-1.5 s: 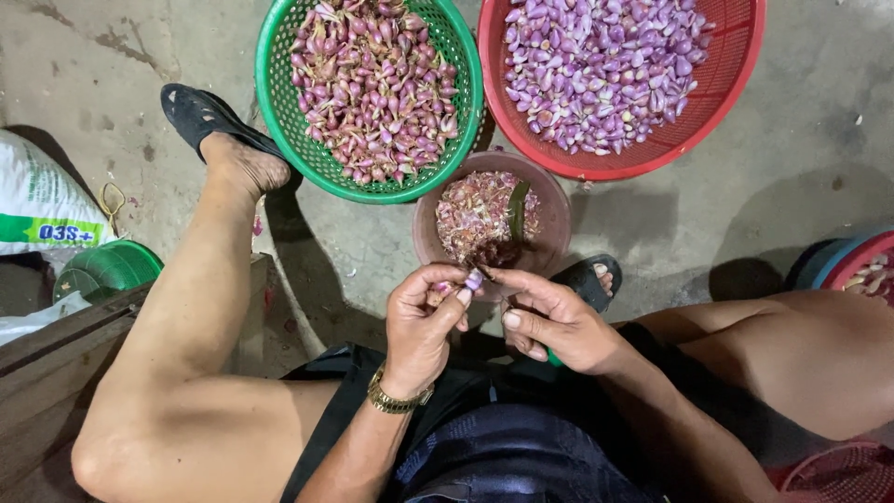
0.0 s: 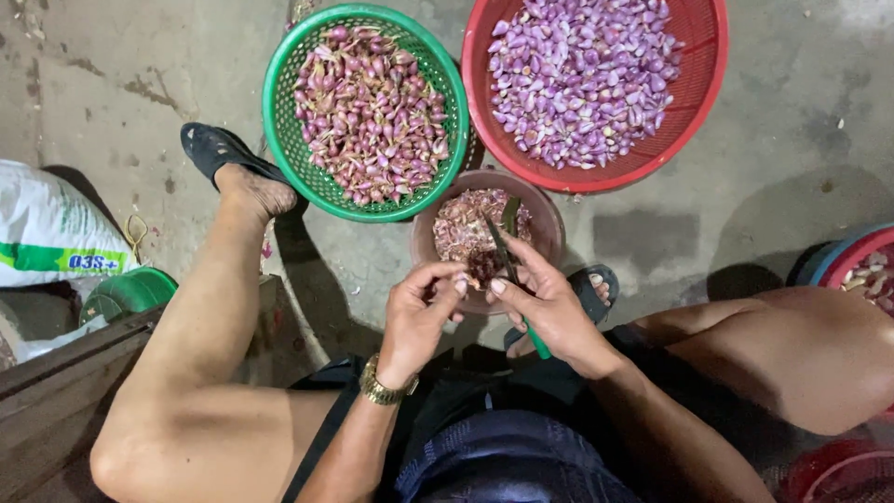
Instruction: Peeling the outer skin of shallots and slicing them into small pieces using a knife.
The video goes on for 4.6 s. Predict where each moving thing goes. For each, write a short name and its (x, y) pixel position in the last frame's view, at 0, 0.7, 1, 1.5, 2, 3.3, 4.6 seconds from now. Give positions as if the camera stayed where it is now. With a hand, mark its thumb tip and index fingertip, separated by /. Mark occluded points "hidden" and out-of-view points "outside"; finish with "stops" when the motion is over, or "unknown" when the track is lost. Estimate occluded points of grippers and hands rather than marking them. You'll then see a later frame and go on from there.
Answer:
green-handled knife: (517, 286) (507, 304) (521, 281) (534, 267) (522, 266) (544, 271) (483, 322)
small purple shallots: (467, 282) (452, 285) (470, 299) hidden hidden hidden (443, 304)
left hand: (460, 286)/(460, 266) (454, 292)/(449, 272) (474, 302)/(484, 289) (493, 321)/(499, 304) (467, 293)/(467, 287) (483, 302)/(480, 301) (456, 311)/(446, 296)
right hand: (496, 283)/(499, 237) (498, 299)/(485, 259) (489, 294)/(499, 249) (502, 266)/(505, 269) (485, 284)/(493, 276) (496, 294)/(500, 253) (490, 344)/(462, 295)

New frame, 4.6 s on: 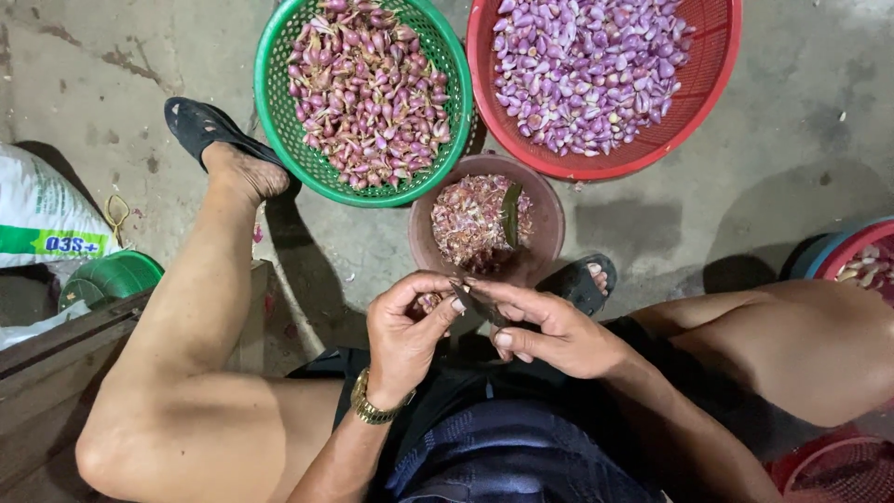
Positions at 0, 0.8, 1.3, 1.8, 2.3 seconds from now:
green-handled knife: (493, 313) (519, 318) (493, 311) (502, 316) (508, 321)
left hand: (464, 301)/(454, 285) (443, 282)/(444, 265) (474, 306)/(457, 291) (483, 307)/(462, 301) (464, 297)/(453, 286)
right hand: (499, 337)/(471, 284) (512, 315)/(489, 271) (501, 331)/(473, 281) (497, 313)/(476, 283) (498, 322)/(473, 279)

